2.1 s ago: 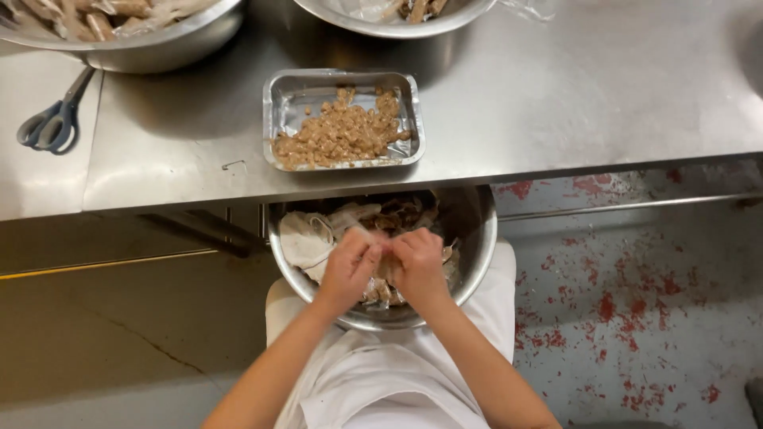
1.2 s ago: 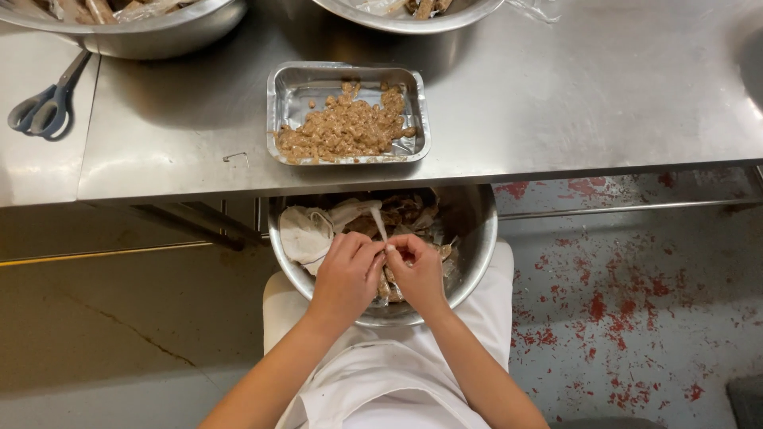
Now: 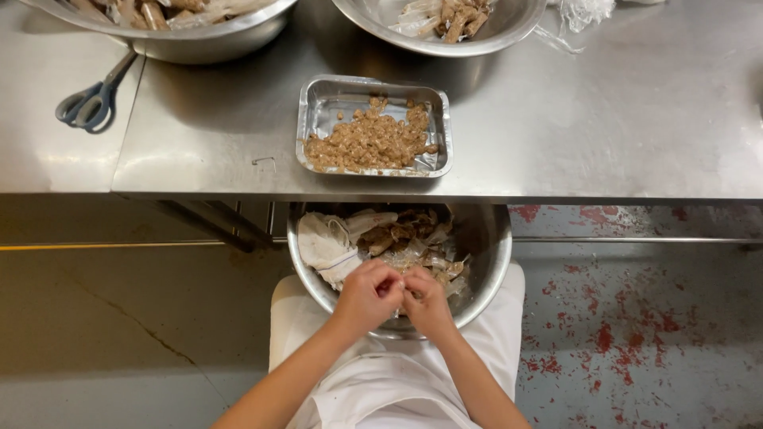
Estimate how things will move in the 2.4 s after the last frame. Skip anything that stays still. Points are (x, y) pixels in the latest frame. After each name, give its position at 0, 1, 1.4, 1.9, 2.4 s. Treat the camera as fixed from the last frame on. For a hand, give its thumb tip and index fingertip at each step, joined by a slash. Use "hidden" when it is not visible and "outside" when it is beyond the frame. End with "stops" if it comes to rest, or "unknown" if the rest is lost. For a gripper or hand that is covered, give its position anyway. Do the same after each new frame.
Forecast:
white cloth: (328, 244) (362, 256) (346, 252) (336, 241) (336, 241)
small sausage in clear casing: (401, 296) (366, 283) hidden hidden hidden
small sausage in clear casing: hidden hidden hidden (437, 252) (418, 291)
left hand: (400, 287)/(400, 286) (357, 246)/(363, 258) (372, 255)/(383, 237) (434, 259)/(432, 255) (393, 202)/(395, 209)
right hand: (398, 289)/(391, 290) (383, 270)/(380, 284) (430, 231)/(446, 222) (444, 235)/(434, 231) (426, 268)/(418, 277)

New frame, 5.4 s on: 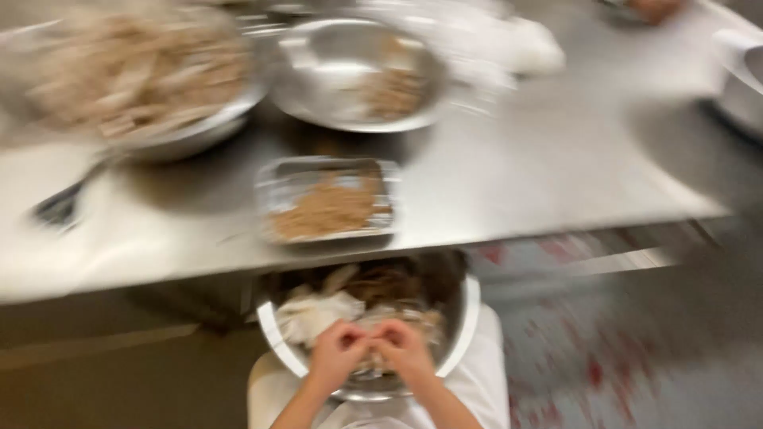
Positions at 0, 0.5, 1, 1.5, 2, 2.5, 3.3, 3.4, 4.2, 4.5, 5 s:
white cloth: (312, 317) (312, 317) (346, 355) (340, 314) (318, 317) stops
small sausage in clear casing: (371, 342) (383, 339) (394, 336) (354, 342) hidden hidden hidden hidden hidden hidden hidden
small sausage in clear casing: hidden hidden hidden hidden hidden (401, 331) (388, 356) (382, 343) (472, 327) (408, 325) (364, 342)
left hand: (370, 340)/(367, 338) (352, 355)/(353, 359) (353, 358)/(350, 351) (332, 317)/(328, 308) (351, 326)/(360, 315) (393, 350)/(392, 318) (329, 296)/(333, 287) (345, 304)/(346, 290) (333, 245)/(341, 220) (385, 327)/(362, 297) (360, 335)/(364, 346)

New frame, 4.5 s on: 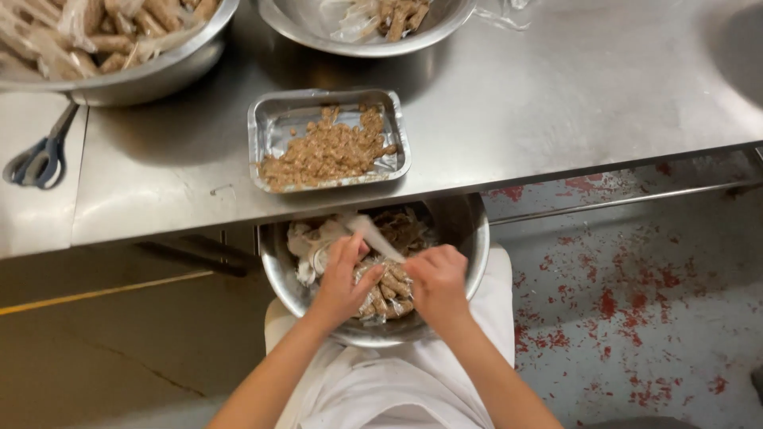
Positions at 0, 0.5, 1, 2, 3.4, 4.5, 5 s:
white cloth: (312, 247) (312, 247) (312, 247) (312, 247) (312, 247) (326, 253) (324, 267)
small sausage in clear casing: (411, 268) (359, 281) (335, 317) (376, 274) (374, 301) (354, 296) hidden
left hand: (384, 269)/(362, 231) (355, 274)/(357, 286) (231, 198)/(231, 204) (372, 276)/(376, 271) (371, 294)/(373, 292) (325, 260)/(333, 274) (291, 206)/(292, 175)
right hand: (407, 264)/(407, 274) (373, 277)/(370, 271) (341, 300)/(339, 300) (383, 260)/(380, 267) (373, 297)/(371, 293) (354, 291)/(352, 301) (410, 269)/(412, 257)

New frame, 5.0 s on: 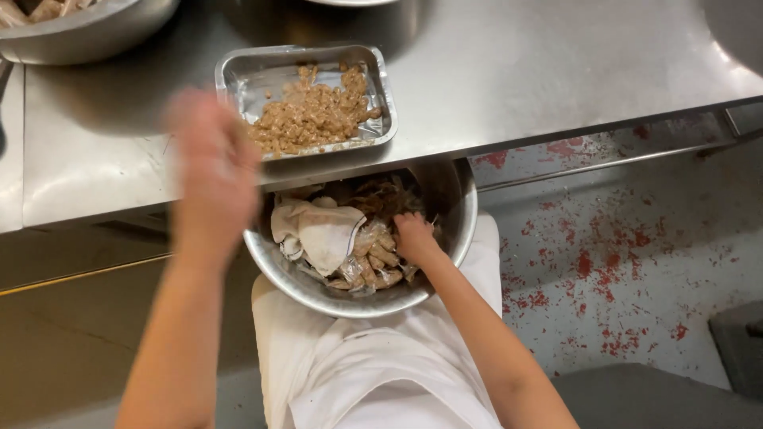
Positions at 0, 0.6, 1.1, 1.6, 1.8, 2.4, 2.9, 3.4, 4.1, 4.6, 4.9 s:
white cloth: (317, 232) (317, 232) (317, 232) (317, 232) (317, 232) (317, 232) (317, 232) (317, 232) (317, 232) (317, 232) (336, 237)
small sausage in clear casing: hidden hidden (402, 266) (381, 285) (385, 262) (437, 252) (376, 243) (363, 267) (371, 277) (372, 278) (375, 266)
left hand: (271, 171)/(270, 137) (393, 286)/(396, 284) (392, 239)/(395, 240) (340, 207)/(345, 212) (351, 221)/(363, 222) (348, 202)/(352, 204) (324, 247)/(303, 200) (358, 248)/(365, 259) (367, 280)/(366, 273) (360, 241)/(360, 237) (349, 245)/(349, 243)
right hand: (398, 236)/(399, 224) (399, 248)/(397, 236) (396, 257)/(388, 255) (382, 267)/(379, 278) (385, 256)/(381, 274) (436, 252)/(428, 261) (376, 240)/(374, 251) (363, 265)/(361, 257) (371, 273)/(375, 263) (371, 256)/(363, 255) (378, 248)/(371, 248)

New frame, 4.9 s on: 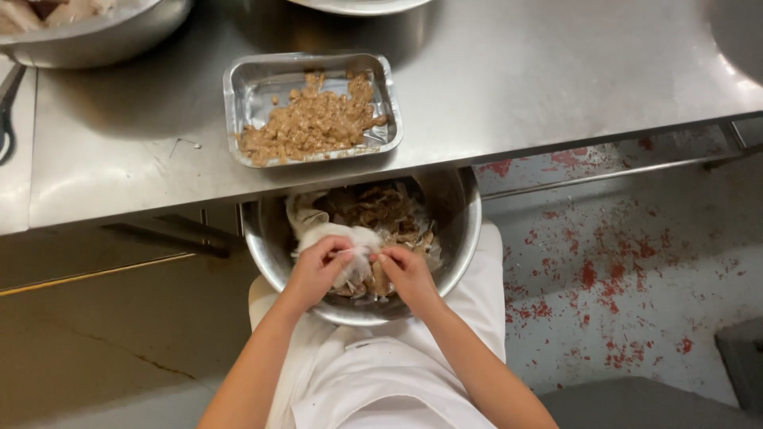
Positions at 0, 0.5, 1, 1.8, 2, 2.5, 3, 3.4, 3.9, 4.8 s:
white cloth: (340, 244) (278, 232) (358, 252) (319, 234) (319, 234) (319, 234) (319, 234) (319, 234) (343, 238) (316, 249)
small sausage in clear casing: (377, 274) (188, 306) (271, 286) (382, 260) (399, 267) (382, 263) (378, 276) (382, 280) (375, 275) (215, 59)
left hand: (352, 252)/(352, 250) (228, 221)/(231, 222) (363, 240)/(367, 236) (382, 259)/(395, 266) (375, 249)/(384, 266) (377, 260)/(376, 231) (371, 274)/(370, 273) (376, 275)/(376, 273) (366, 256)/(363, 242) (246, 136)/(190, 72)
right hand: (381, 256)/(374, 255) (355, 299)/(353, 309) (387, 251)/(373, 247) (377, 262)/(379, 248) (406, 241)/(399, 245) (389, 265)/(387, 259) (381, 270)/(381, 259) (390, 275)/(382, 271) (387, 261)/(381, 267) (411, 213)/(415, 209)

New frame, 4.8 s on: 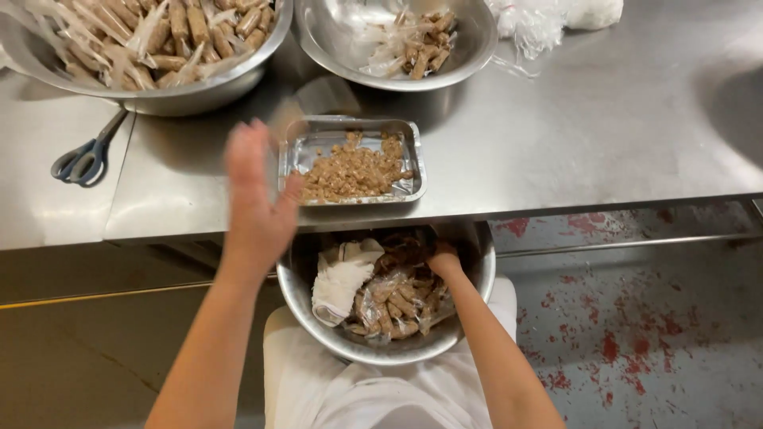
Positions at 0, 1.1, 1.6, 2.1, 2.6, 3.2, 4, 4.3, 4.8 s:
white cloth: (342, 281) (342, 281) (342, 281) (342, 281) (342, 281) (342, 281) (342, 281) (348, 261) (381, 270)
small sausage in clear casing: hidden (407, 311) (401, 306) (459, 285) (372, 265) (392, 293) (392, 312) (390, 316) (371, 322)
left hand: (300, 173)/(266, 124) (368, 224)/(376, 235) (396, 301)/(390, 298) (280, 212)/(302, 179) (379, 285)/(388, 294) (392, 301)/(388, 290) (386, 304)/(388, 300) (367, 264)/(368, 258) (366, 288)/(365, 292)
right hand: (425, 255)/(429, 252) (409, 293)/(401, 302) (401, 299)/(404, 309) (451, 277)/(443, 287) (388, 260)/(387, 261) (393, 292)/(391, 289) (392, 302)/(387, 297) (389, 296)/(380, 299) (376, 303)/(369, 308)

